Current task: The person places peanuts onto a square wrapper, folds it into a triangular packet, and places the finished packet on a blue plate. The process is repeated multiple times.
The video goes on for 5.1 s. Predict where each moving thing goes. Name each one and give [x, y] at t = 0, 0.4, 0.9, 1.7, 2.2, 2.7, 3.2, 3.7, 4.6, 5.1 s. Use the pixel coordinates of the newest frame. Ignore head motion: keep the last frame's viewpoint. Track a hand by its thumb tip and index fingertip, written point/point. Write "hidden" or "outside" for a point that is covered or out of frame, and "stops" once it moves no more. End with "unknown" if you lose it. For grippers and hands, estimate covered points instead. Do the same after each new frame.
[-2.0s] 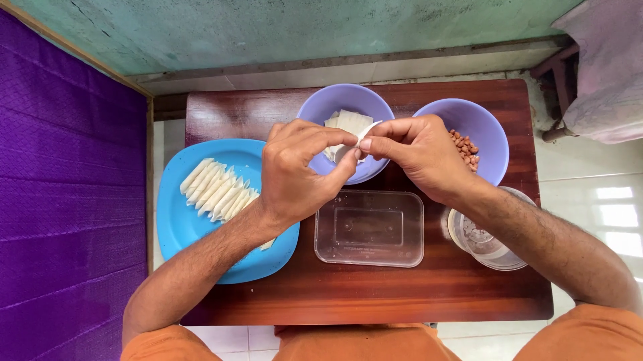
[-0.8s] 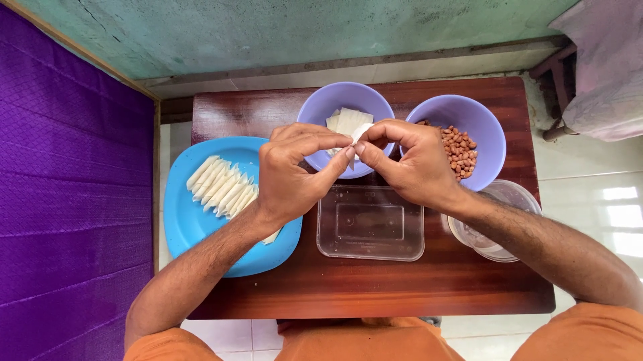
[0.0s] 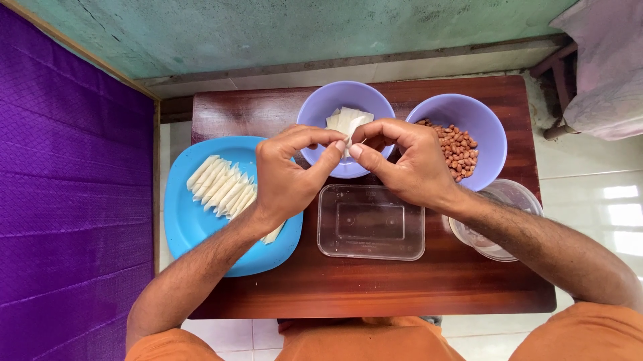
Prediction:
white fan-shaped wrapper: [351, 136] [352, 143] [353, 139] [329, 115] [321, 106] [302, 102] [314, 106] [357, 175] [380, 223] [376, 229]
white square wrapper: [357, 128] [359, 135] [358, 135] [355, 124] [357, 122] [387, 111] [350, 126] stops
left hand: [339, 141]/[345, 138] [340, 143]/[346, 140] [346, 143]/[345, 127] [319, 116]/[323, 115] [304, 105]/[309, 108] [281, 94]/[288, 94] [317, 116]/[306, 93] [371, 175]/[369, 145] [376, 224]/[384, 230] [388, 263]/[386, 232]
right hand: [350, 148]/[349, 143] [353, 145]/[355, 146] [356, 138]/[357, 141] [359, 134]/[358, 135] [367, 125]/[368, 130] [388, 109]/[388, 113] [374, 113]/[360, 104] [377, 201]/[354, 145] [411, 226]/[395, 222] [404, 247]/[390, 234]

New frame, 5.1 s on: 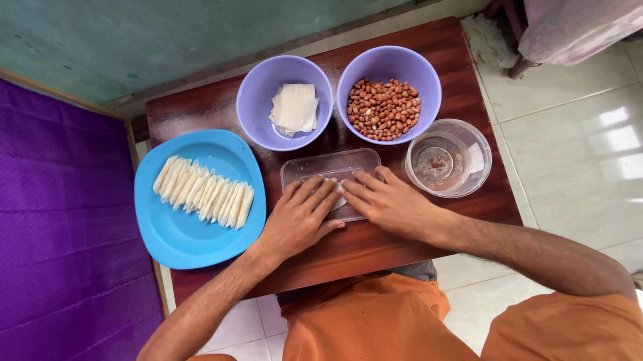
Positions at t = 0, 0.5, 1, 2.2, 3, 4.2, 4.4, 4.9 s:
pinch of peanuts: hidden hidden hidden [389, 75] hidden [354, 98] [354, 99] [356, 94]
left hand: [346, 220]/[338, 192] [343, 221]/[338, 192] [365, 113]/[361, 95] [376, 80]/[377, 75] [360, 94]/[363, 92] [349, 93]/[356, 90] stops
right hand: [360, 203]/[345, 194] [381, 164]/[371, 158] [384, 120]/[370, 103] [397, 73]/[393, 74] [382, 83]/[375, 85] [364, 99]/[373, 96] [361, 99]/[372, 97] [369, 88]/[374, 87]

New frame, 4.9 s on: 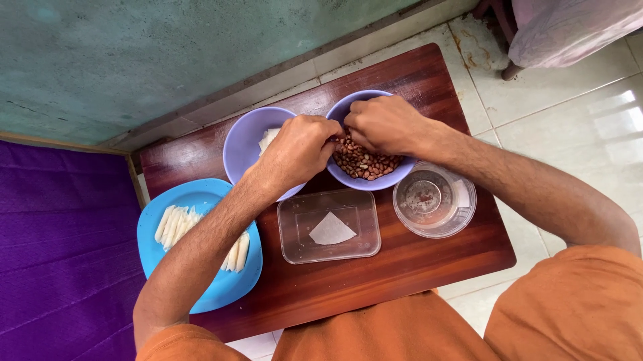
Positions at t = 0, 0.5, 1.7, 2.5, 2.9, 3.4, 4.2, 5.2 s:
pinch of peanuts: [339, 141] hidden hidden hidden hidden hidden hidden [343, 184]
left hand: [332, 144]/[335, 143] [339, 154]/[338, 152] [348, 135]/[350, 127] [368, 152]/[362, 143] [356, 142]/[355, 136] [371, 156]/[369, 150] [346, 144]/[355, 132] [345, 194]/[347, 198]
right hand: [351, 132]/[357, 128] [361, 134]/[356, 130] [385, 129]/[376, 128] [396, 154]/[399, 149] [385, 132]/[391, 124] [399, 140]/[395, 142] [376, 144]/[382, 151] [356, 192]/[345, 189]

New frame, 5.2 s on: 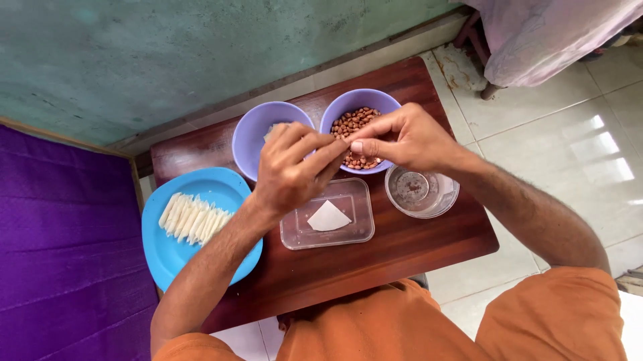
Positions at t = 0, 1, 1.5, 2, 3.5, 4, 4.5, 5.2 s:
white fan-shaped wrapper: [328, 218] [325, 209] [324, 204] [323, 204] stops
pinch of peanuts: [342, 138] [328, 204] [323, 225] [323, 224] [318, 220] hidden hidden hidden
left hand: [343, 146]/[345, 147] [321, 231]/[320, 228] [320, 227]/[318, 225] [320, 225]/[319, 225] [318, 223]/[317, 220] stops
right hand: [353, 148]/[343, 146] [333, 228]/[327, 223] [328, 225]/[324, 221] [326, 226]/[322, 220] [326, 222]/[325, 219] stops

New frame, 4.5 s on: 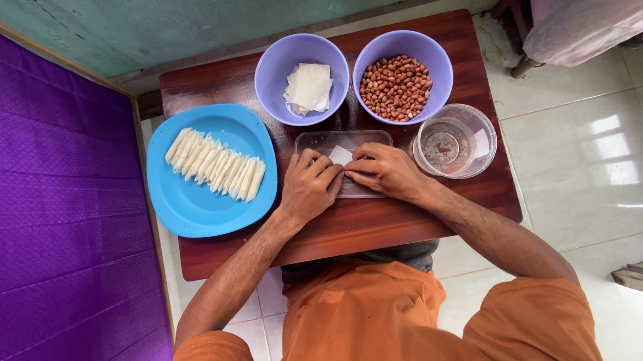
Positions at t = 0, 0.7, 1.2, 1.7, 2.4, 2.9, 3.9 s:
right hand: [350, 170]/[349, 168] [348, 167]/[348, 164] [348, 168]/[350, 166] [346, 163]/[348, 161] [346, 164]/[348, 162] [348, 163]/[345, 159] [348, 156]/[342, 151]

